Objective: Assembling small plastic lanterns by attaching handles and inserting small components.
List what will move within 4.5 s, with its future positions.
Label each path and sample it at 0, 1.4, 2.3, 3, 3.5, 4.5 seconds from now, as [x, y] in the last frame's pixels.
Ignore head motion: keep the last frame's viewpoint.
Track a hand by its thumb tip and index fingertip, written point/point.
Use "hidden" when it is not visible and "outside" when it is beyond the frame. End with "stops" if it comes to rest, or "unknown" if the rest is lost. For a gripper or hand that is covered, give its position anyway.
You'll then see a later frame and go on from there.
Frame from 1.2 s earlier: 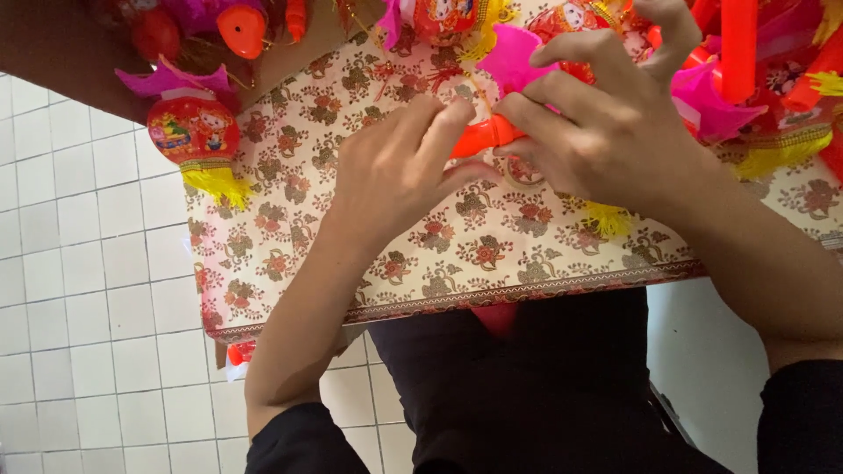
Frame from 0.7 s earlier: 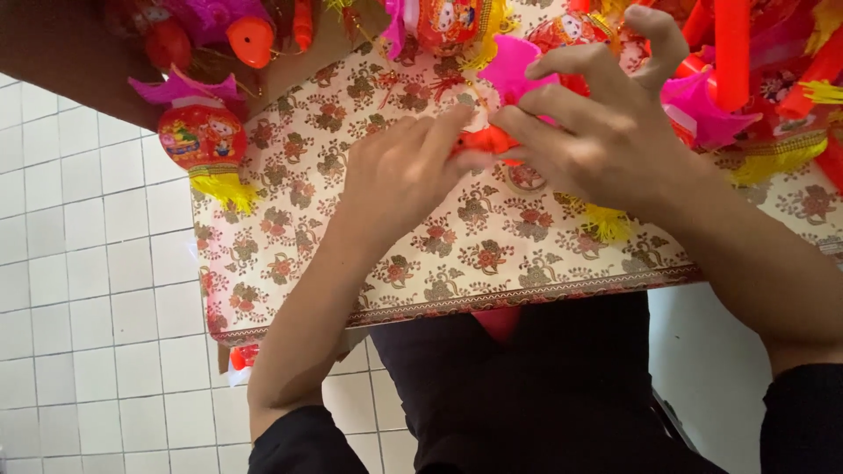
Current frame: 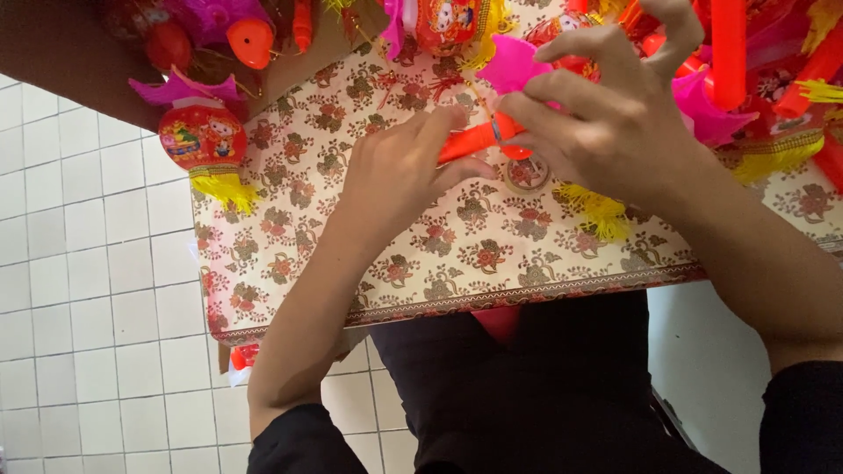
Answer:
red tubular lantern handle: [464, 142] [455, 132] [456, 131] [418, 119] [406, 74] [463, 145]
red rounded handle cap: [512, 137] [481, 105] stops
blue and white battery: hidden [502, 119] [507, 241] stops
blue and white battery: hidden hidden hidden [491, 150] [520, 229] [521, 237]
small clear tape roll: [526, 172] [526, 172] [506, 241] stops
left hand: [491, 175]/[463, 122] [474, 133]/[470, 115] [475, 137]/[469, 117] [469, 101]/[487, 118] [413, 95]/[406, 54] [482, 158]/[482, 141]
right hand: [502, 91]/[511, 111] [523, 122]/[526, 106] [509, 227]/[521, 230] [497, 141]/[470, 151] [520, 215]/[510, 221] [502, 177]/[513, 144]

